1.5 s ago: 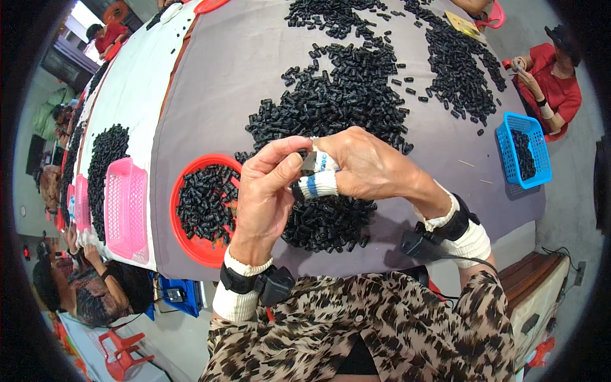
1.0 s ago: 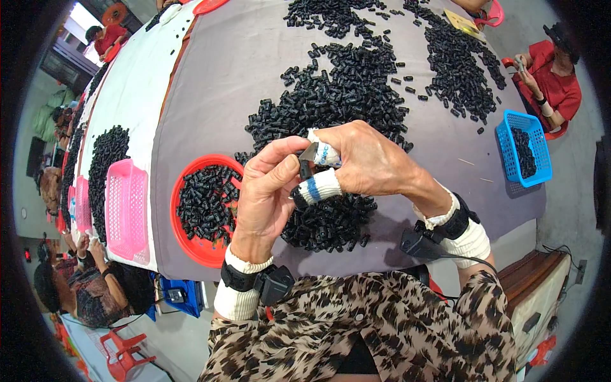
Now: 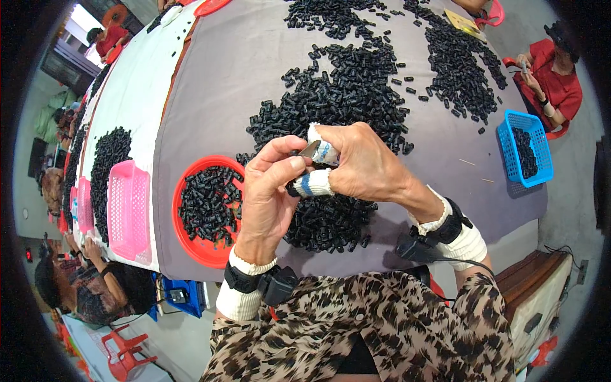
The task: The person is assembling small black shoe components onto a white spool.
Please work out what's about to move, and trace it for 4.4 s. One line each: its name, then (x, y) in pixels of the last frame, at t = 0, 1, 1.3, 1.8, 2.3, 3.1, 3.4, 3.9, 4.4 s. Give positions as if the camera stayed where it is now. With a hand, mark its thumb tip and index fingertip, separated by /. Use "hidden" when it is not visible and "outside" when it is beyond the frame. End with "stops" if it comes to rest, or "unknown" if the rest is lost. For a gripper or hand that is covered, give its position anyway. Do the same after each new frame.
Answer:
small metal trimming blade: (310, 149) (307, 154) (307, 157) (310, 159) (310, 169) (311, 159) (312, 159) (307, 172) (345, 125)
small black plastic piece: (300, 157) (304, 170) (304, 171) (306, 173) (305, 165) (306, 170) (307, 170) (298, 167) hidden
left hand: (295, 161)/(299, 138) (286, 157)/(301, 144) (288, 156)/(301, 143) (292, 156)/(304, 146) (294, 158)/(303, 148) (291, 156)/(303, 143) (290, 154)/(300, 141) (284, 158)/(294, 146) (203, 190)/(204, 182)
right hand: (303, 182)/(321, 159) (304, 189)/(320, 166) (305, 189)/(315, 165) (305, 187)/(322, 170) (308, 190)/(328, 171) (309, 186)/(326, 168) (309, 185)/(323, 165) (307, 194)/(325, 175) (347, 151)/(366, 149)

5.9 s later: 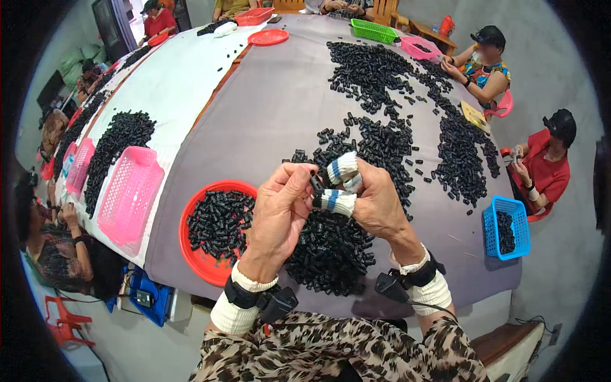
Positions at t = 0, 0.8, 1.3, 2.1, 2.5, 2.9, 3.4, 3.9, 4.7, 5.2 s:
small metal trimming blade: (347, 178) (347, 186) (343, 190) (340, 201) (346, 196) (345, 199) (339, 207) (350, 195) (345, 201) (343, 203)
small black plastic piece: (316, 182) (328, 189) (337, 200) (337, 208) (339, 207) (341, 210) (338, 214) (338, 203) (340, 213) (341, 214)
left hand: (301, 170)/(310, 166) (315, 177)/(327, 168) (325, 185)/(336, 179) (329, 190)/(337, 187) (329, 190)/(340, 187) (332, 192)/(343, 188) (332, 196)/(341, 193) (334, 204)/(341, 190) (330, 197)/(340, 191) (331, 198)/(344, 191)
right hand: (320, 197)/(331, 179) (331, 210)/(341, 195) (331, 220)/(344, 202) (332, 222)/(344, 208) (335, 228)/(347, 209) (336, 227)/(352, 211) (332, 229)/(345, 211) (340, 224)/(351, 207) (337, 229)/(349, 210) (337, 229)/(346, 210)

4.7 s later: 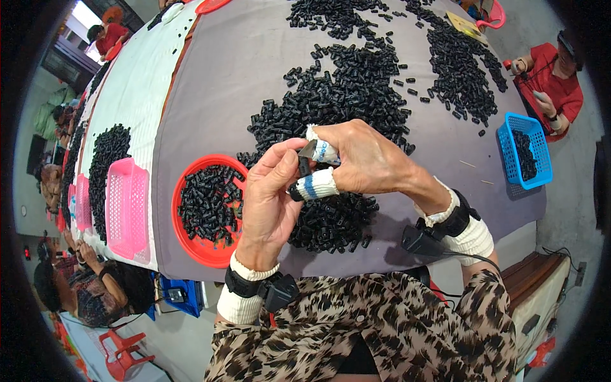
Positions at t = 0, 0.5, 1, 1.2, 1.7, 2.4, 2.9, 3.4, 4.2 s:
small metal trimming blade: (308, 150) (308, 152) (311, 149) (310, 151) (311, 155) (317, 152) (315, 156) (321, 146) (313, 152)
small black plastic piece: (305, 166) (305, 168) (308, 166) (309, 169) (309, 170) (309, 168) (312, 171) (311, 154) (309, 168)
left hand: (285, 151)/(299, 139) (286, 152)/(303, 138) (289, 151)/(303, 139) (291, 157)/(303, 143) (295, 154)/(307, 143) (293, 153)/(306, 142) (295, 154)/(308, 143) (302, 153)/(311, 140) (288, 155)/(304, 142)

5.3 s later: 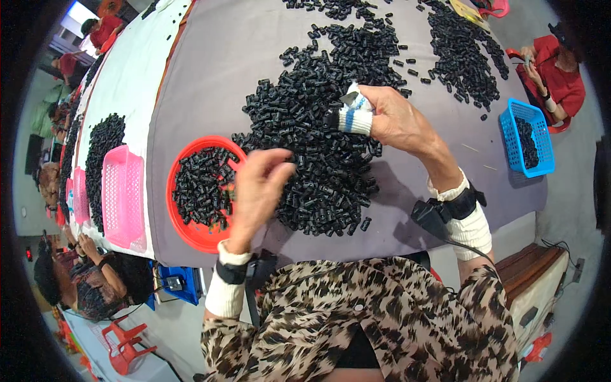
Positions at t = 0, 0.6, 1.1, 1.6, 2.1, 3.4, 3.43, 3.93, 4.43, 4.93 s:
small metal trimming blade: (349, 98) (356, 119) (303, 122) (305, 121) (306, 120) (303, 124) (304, 123) (301, 127) (301, 131) (303, 123)
small black plastic piece: hidden (317, 151) (272, 141) (281, 135) (280, 125) (292, 141) (293, 141) (295, 145) (295, 148) (289, 132)
left hand: (287, 167)/(286, 155) (315, 158)/(313, 148) (263, 139)/(267, 120) (261, 131)/(274, 109) (280, 133)/(282, 110) (273, 127)/(287, 112) (273, 127)/(287, 111) (273, 131)/(290, 116) (277, 132)/(289, 118) (278, 133)/(285, 114)
right hand: (344, 120)/(360, 120) (349, 139)/(357, 137) (288, 151)/(296, 135) (288, 156)/(297, 130) (293, 155)/(307, 131) (293, 166)/(309, 137) (293, 167)/(309, 138) (296, 168)/(314, 142) (296, 171)/(308, 149) (293, 162)/(306, 137)

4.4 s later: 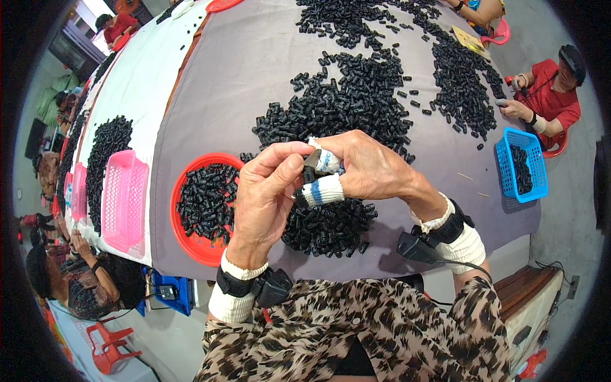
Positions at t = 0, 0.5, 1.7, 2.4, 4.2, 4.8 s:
small metal trimming blade: (313, 159) (316, 151) (313, 154) (321, 156) (318, 162) (325, 153)
small black plastic piece: (308, 174) (303, 158) (310, 170) (313, 171) (315, 175) (315, 163)
right hand: (307, 195)/(318, 175) (305, 187)/(317, 164) (308, 189)/(324, 166) (314, 189)/(326, 169) (314, 192)/(321, 169) (316, 187)/(329, 166)

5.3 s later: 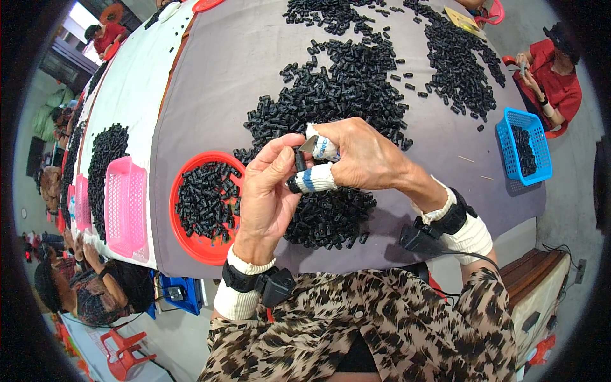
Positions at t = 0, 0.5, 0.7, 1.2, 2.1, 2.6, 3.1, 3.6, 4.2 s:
small metal trimming blade: (309, 145) (305, 151) (305, 153) (302, 154) (305, 163) (318, 154) (329, 145) (340, 137) (316, 127)
small black plastic piece: hidden hidden hidden hidden hidden hidden hidden (295, 158) (270, 146)
left hand: (283, 147)/(297, 136) (285, 150)/(298, 137) (287, 150)/(298, 137) (282, 154)/(295, 142) (288, 154)/(297, 143) (202, 189)/(202, 180) (305, 178)/(298, 171) (286, 156)/(291, 143) (255, 152)/(255, 134)
right hand: (306, 179)/(318, 158) (303, 187)/(315, 161) (302, 185)/(313, 161) (300, 186)/(308, 159) (301, 186)/(314, 164) (339, 128)/(349, 128) (359, 142)/(370, 143) (334, 158)/(343, 151) (290, 155)/(296, 134)

